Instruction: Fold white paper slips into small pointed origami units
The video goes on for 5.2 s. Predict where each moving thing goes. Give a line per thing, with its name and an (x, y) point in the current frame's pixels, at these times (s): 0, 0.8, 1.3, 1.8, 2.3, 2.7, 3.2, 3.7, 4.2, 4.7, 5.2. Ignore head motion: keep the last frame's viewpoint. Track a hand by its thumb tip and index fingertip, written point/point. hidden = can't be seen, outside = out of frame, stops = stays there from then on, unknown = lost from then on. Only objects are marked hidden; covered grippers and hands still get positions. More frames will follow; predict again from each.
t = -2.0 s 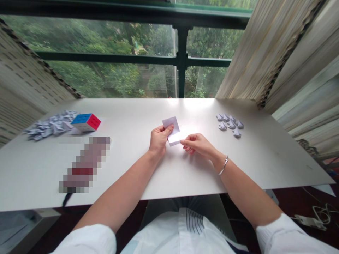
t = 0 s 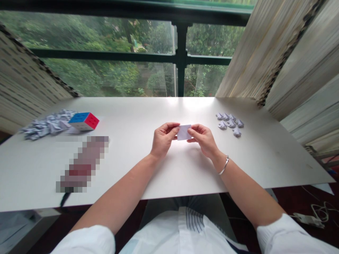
white paper slip: (184, 132) (185, 131) (187, 131) (185, 131) (186, 131) (199, 123) (185, 131) (181, 126) (178, 131) (177, 130) (182, 129)
left hand: (181, 128)/(179, 125) (184, 132)/(181, 122) (191, 137)/(183, 123) (189, 138)/(183, 127) (193, 142)/(190, 141) (178, 132)/(176, 134) (189, 136)/(186, 138) (184, 133)/(182, 134) (176, 124)/(176, 133) (173, 123)/(175, 121) (177, 125)/(179, 123)
right hand: (188, 130)/(189, 130) (190, 127)/(191, 130) (193, 126)/(193, 130) (192, 127)/(192, 131) (193, 127)/(194, 130) (205, 121)/(204, 126) (192, 128)/(192, 130) (185, 131)/(187, 137) (181, 134)/(185, 141) (181, 138)/(181, 131) (191, 129)/(188, 130)

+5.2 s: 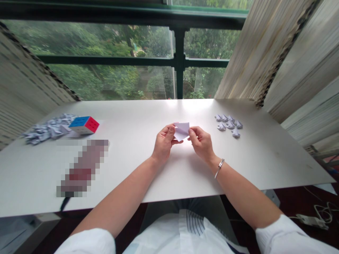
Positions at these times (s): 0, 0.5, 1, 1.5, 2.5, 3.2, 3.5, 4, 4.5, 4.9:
white paper slip: (181, 131) (186, 132) (178, 130) (175, 131) (179, 144) (175, 144) (175, 144) (177, 145) stops
left hand: (176, 128)/(178, 126) (183, 135)/(182, 131) (177, 131)/(174, 129) (177, 131)/(172, 128) (182, 138)/(180, 137) (179, 134)/(177, 134) (179, 134)/(177, 134) (182, 136)/(179, 136) stops
right hand: (190, 131)/(187, 133) (194, 128)/(191, 130) (188, 134)/(184, 132) (182, 138)/(184, 133) (185, 137)/(185, 137) (185, 145)/(178, 140) (181, 142)/(179, 140) (181, 141)/(182, 138) (181, 141)/(182, 140) (181, 141)/(185, 143)

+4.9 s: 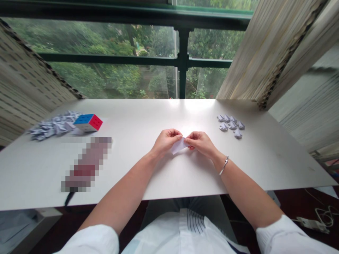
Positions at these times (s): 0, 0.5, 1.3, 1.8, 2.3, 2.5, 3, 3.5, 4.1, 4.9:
white paper slip: (179, 145) (179, 145) (179, 140) (185, 140) (187, 143) (187, 144) (187, 142) (186, 146) (185, 144) (186, 141)
left hand: (185, 137)/(182, 137) (185, 136)/(182, 139) (181, 130)/(180, 135) (186, 135)/(184, 137) (187, 134)/(186, 138) (186, 133)/(186, 138) (186, 133)/(186, 135) (187, 134)/(186, 137) (185, 133)/(187, 135) (188, 137)/(184, 133)
right hand: (183, 140)/(187, 142) (182, 139)/(188, 142) (190, 131)/(192, 133) (190, 131)/(192, 130) (190, 136)/(187, 134) (190, 137)/(185, 135) (188, 134)/(188, 134) (188, 139)/(185, 138) (189, 140)/(183, 137) (188, 134)/(189, 135)

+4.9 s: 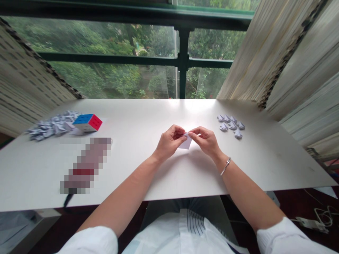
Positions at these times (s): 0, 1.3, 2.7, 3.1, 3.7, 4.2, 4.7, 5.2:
white paper slip: (186, 141) (186, 142) (186, 142) (184, 147) (184, 146) (185, 143) (178, 136) (181, 134)
left hand: (188, 138)/(184, 134) (189, 137)/(186, 135) (186, 133)/(183, 136) (188, 136)/(185, 137) (186, 135)/(183, 137) (186, 137)/(183, 137) (178, 133)/(176, 132) (180, 133)/(182, 129)
right hand: (189, 134)/(189, 135) (189, 134)/(190, 136) (188, 133)/(188, 137) (184, 138)/(187, 142) (184, 138)/(189, 143) (187, 134)/(190, 140) (191, 141)/(181, 136) (183, 142)/(183, 138)

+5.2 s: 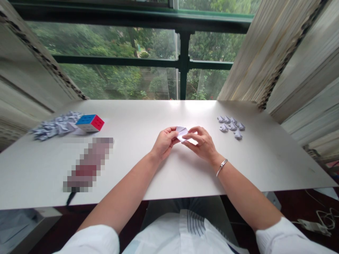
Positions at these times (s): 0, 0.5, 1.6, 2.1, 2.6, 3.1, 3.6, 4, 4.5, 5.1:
left hand: (181, 134)/(182, 130) (184, 133)/(180, 126) (189, 137)/(184, 135) (187, 135)/(182, 128) (188, 137)/(184, 133) (186, 137)/(182, 133) (180, 133)/(177, 129) (182, 133)/(179, 131) (187, 132)/(186, 135) (185, 131)/(186, 134)
right hand: (184, 142)/(183, 138) (187, 136)/(187, 138) (189, 132)/(191, 131) (191, 131)/(192, 132) (186, 136)/(190, 138) (187, 135)/(189, 136) (194, 128)/(194, 127) (188, 135)/(189, 130) (189, 134)/(191, 134) (191, 140)/(186, 140)

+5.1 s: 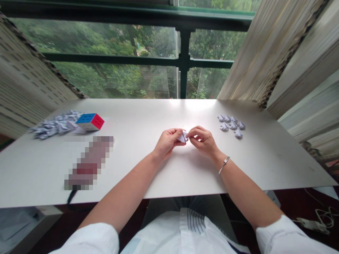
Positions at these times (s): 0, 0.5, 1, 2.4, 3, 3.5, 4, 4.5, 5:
white paper slip: (183, 137) (182, 138) (185, 136) (183, 134) (187, 132) (187, 131) (181, 129) (185, 138) (182, 136)
left hand: (185, 130)/(186, 133) (186, 131)/(185, 132) (185, 131)/(186, 131) (182, 127)/(183, 129) (188, 135)/(186, 128) (187, 138)/(187, 131) (184, 135)/(184, 130) (183, 138)/(189, 132) (184, 133)/(181, 129)
right hand: (191, 139)/(186, 139) (189, 138)/(186, 138) (187, 135)/(188, 135) (187, 134)/(187, 132) (190, 131)/(189, 131) (192, 128)/(193, 135) (186, 134)/(187, 135) (190, 137)/(186, 135) (189, 133)/(187, 129)

